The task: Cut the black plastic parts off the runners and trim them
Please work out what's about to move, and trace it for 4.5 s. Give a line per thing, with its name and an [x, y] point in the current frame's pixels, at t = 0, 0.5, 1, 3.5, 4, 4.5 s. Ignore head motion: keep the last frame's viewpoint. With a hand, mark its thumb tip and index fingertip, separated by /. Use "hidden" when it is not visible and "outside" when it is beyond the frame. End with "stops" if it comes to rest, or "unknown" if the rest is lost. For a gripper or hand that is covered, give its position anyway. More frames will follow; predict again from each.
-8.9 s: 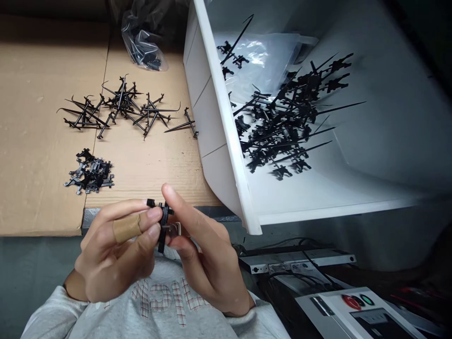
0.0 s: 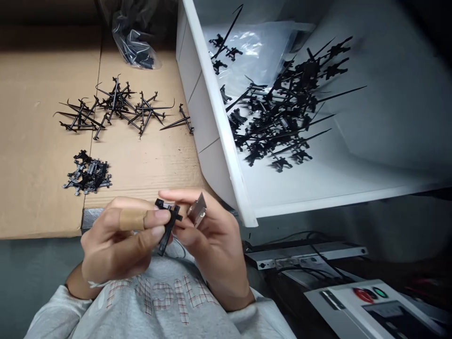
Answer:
small metal trimming blade: [197, 210] [201, 206] [171, 205] hidden hidden [178, 214]
single black plastic part: [169, 222] [167, 218] [120, 189] hidden hidden hidden
left hand: [159, 226]/[169, 217] [161, 222]/[169, 223] [117, 193]/[122, 194] unknown
right hand: [172, 222]/[152, 194] [165, 215]/[152, 200] [154, 200]/[141, 185] unknown

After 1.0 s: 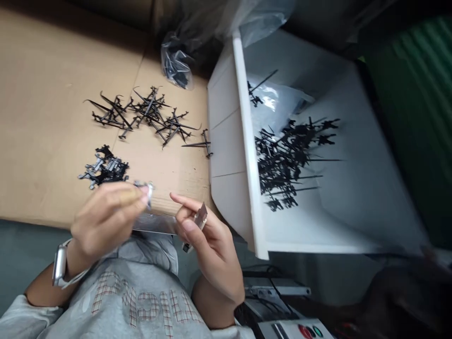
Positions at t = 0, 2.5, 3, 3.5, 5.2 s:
small metal trimming blade: [197, 223] hidden hidden [187, 230] [195, 238]
small handful of black plastic parts: [101, 162] [101, 162] [101, 162] [101, 162] outside

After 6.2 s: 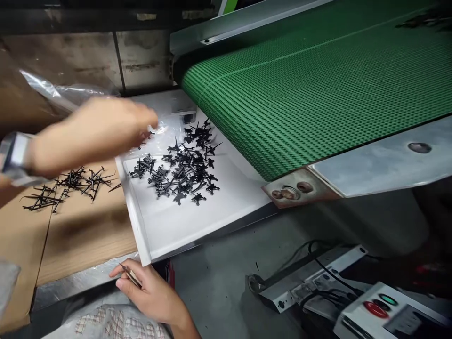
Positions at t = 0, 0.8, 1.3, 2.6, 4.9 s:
small metal trimming blade: [131, 277] [135, 283] [102, 258] [78, 239] [64, 246]
black runner with four parts: hidden [143, 148] [38, 206] [45, 252] [29, 279]
left hand: [131, 129]/[132, 130] [127, 130]/[121, 141] [37, 209]/[49, 218] [50, 247]/[63, 253] [41, 271]/[53, 282]
right hand: [112, 285]/[105, 281] [109, 290]/[106, 286] [95, 245]/[85, 230] [83, 245]/[71, 218] [68, 256]/[47, 231]

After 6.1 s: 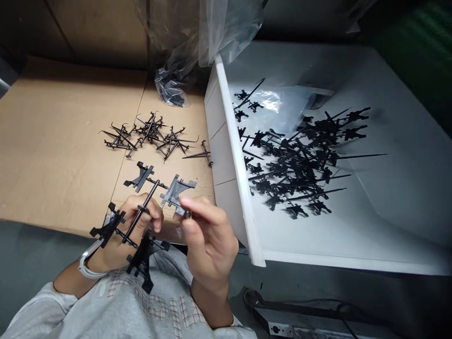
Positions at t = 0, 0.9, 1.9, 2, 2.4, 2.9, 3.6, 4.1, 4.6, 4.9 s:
small metal trimming blade: [185, 213] [168, 229] [172, 239] [172, 239] [170, 241] [170, 241] [170, 242] [169, 243] [170, 242] [164, 246]
black runner with four parts: hidden [141, 196] [145, 200] [145, 200] [146, 204] [142, 201] [140, 201] [144, 201] [137, 195] [136, 190]
right hand: [183, 220]/[183, 195] [163, 240]/[164, 207] [169, 251]/[158, 216] [168, 251]/[158, 216] [163, 241]/[154, 218] [161, 251]/[154, 220] [159, 253]/[155, 224] [162, 250]/[152, 228] [168, 258]/[162, 228] [163, 264]/[151, 234]

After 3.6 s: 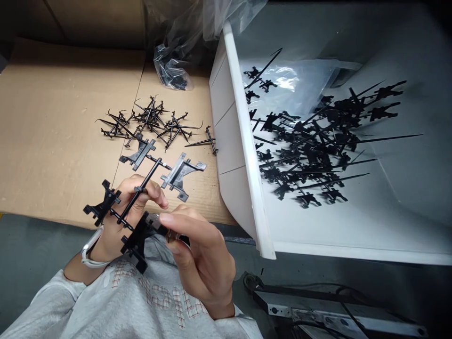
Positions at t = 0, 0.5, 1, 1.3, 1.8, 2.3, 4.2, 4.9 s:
black runner with four parts: [139, 191] [143, 191] [136, 185] [135, 180] [139, 184] [140, 190] stops
left hand: [149, 193]/[158, 195] [151, 194]/[161, 199] [141, 186]/[151, 189] [145, 180]/[152, 184] [145, 186]/[155, 189] [147, 191]/[157, 195] [135, 190]/[150, 204] [145, 192]/[158, 206]
right hand: [160, 246]/[153, 216] [163, 243]/[150, 221] [169, 251]/[161, 220] [164, 258]/[149, 227] [163, 253]/[152, 226] [167, 243]/[158, 216] [157, 248]/[151, 224] [159, 246]/[152, 225]

